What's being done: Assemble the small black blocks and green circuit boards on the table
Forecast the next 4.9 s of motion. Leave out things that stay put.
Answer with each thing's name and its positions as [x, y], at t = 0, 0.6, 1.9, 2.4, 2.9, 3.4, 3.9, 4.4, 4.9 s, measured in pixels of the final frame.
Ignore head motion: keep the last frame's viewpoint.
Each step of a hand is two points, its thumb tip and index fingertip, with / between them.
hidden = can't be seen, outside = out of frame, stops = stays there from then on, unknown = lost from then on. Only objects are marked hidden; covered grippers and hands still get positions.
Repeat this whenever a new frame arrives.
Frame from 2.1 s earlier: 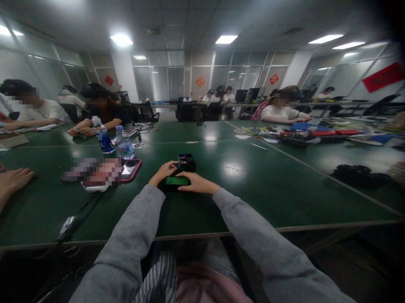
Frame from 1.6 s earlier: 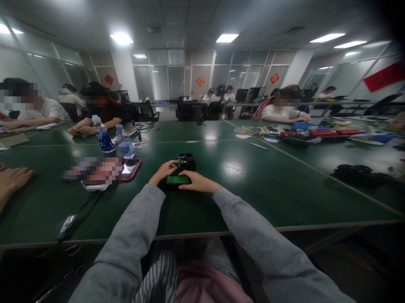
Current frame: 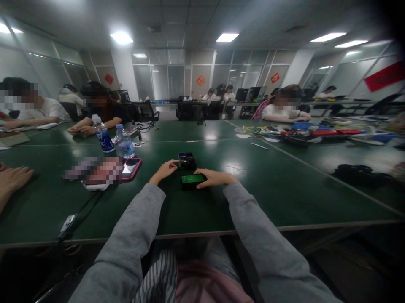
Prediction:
green circuit board with components: [192, 178] [218, 164] [228, 157] [227, 158] [225, 157] [221, 157] [212, 157] [209, 158] [213, 156]
black block housing: [192, 185] [215, 169] [224, 163] [223, 163] [221, 162] [217, 161] [210, 161] [205, 162] [212, 161]
right hand: [198, 188]/[194, 177] [220, 172]/[225, 168] [225, 159]/[232, 159] [226, 164]/[234, 160] [224, 162]/[231, 160] [221, 163]/[228, 159] [212, 164]/[217, 157] [209, 164]/[215, 158] [217, 154]/[216, 150]

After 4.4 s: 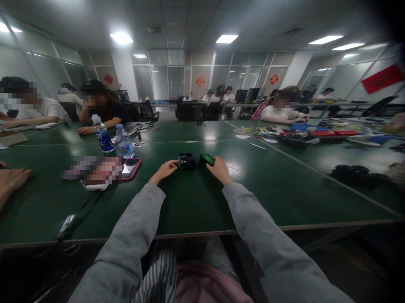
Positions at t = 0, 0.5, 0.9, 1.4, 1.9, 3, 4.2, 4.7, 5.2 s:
black block housing: [204, 162] [211, 161] [212, 163] [208, 161] [209, 160] [209, 156] [217, 157] [220, 159] [220, 159]
right hand: [208, 164]/[214, 159] [216, 155]/[215, 150] [216, 157]/[217, 151] [207, 160]/[212, 155] [211, 162]/[215, 156] [212, 162]/[211, 152] [217, 160]/[221, 154] [204, 163]/[205, 154] [200, 163]/[201, 156]

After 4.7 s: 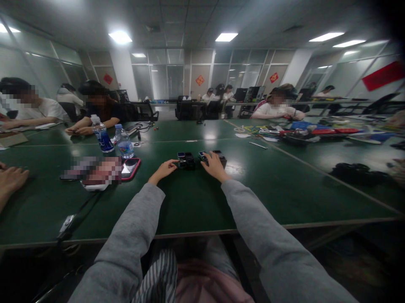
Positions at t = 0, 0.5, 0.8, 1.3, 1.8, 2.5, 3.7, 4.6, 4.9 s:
right hand: [203, 162]/[204, 153] [200, 163]/[201, 155] [197, 162]/[194, 153] [192, 167]/[188, 160] [194, 166]/[190, 160] [195, 167]/[190, 160] [195, 167]/[197, 155] [190, 167]/[186, 159] [196, 162]/[196, 155]

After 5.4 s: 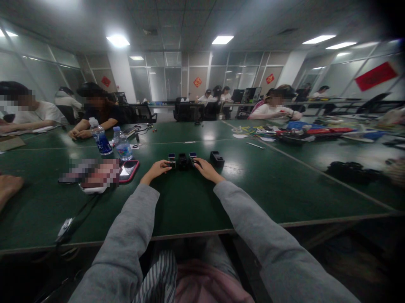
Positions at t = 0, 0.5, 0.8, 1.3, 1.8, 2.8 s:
black block housing: [217, 158] [217, 158] [214, 155] [207, 152] [205, 157] [209, 158]
left hand: [171, 169]/[171, 164] [172, 168]/[171, 164] [170, 163]/[170, 163] [160, 161]/[161, 158] [164, 167]/[163, 163] [164, 167]/[163, 164]
right hand: [195, 164]/[194, 159] [195, 164]/[195, 158] [210, 156]/[216, 149] [208, 160]/[210, 150] [206, 165]/[207, 155] [206, 159]/[210, 154]

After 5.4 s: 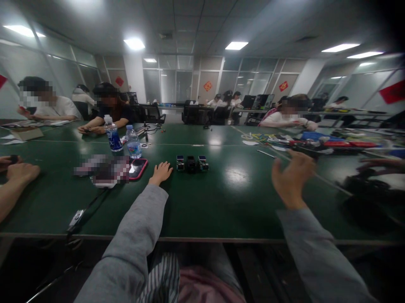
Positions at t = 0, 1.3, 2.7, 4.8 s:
green circuit board with components: [203, 163] [214, 164] [214, 165] hidden
right hand: [261, 158]/[268, 148] [213, 169]/[215, 163] [213, 168]/[214, 161] unknown

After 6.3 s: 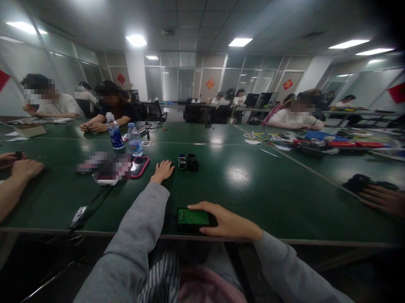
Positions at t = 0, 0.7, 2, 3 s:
green circuit board with components: [193, 216] [191, 172] [197, 148] [197, 148]
black block housing: [193, 226] [189, 177] [196, 153] [196, 153]
black block housing: [192, 162] [192, 162] [192, 162] [201, 161]
right hand: [203, 234]/[190, 206] [195, 181]/[195, 170] [193, 170]/[192, 160] [200, 165]/[202, 159]

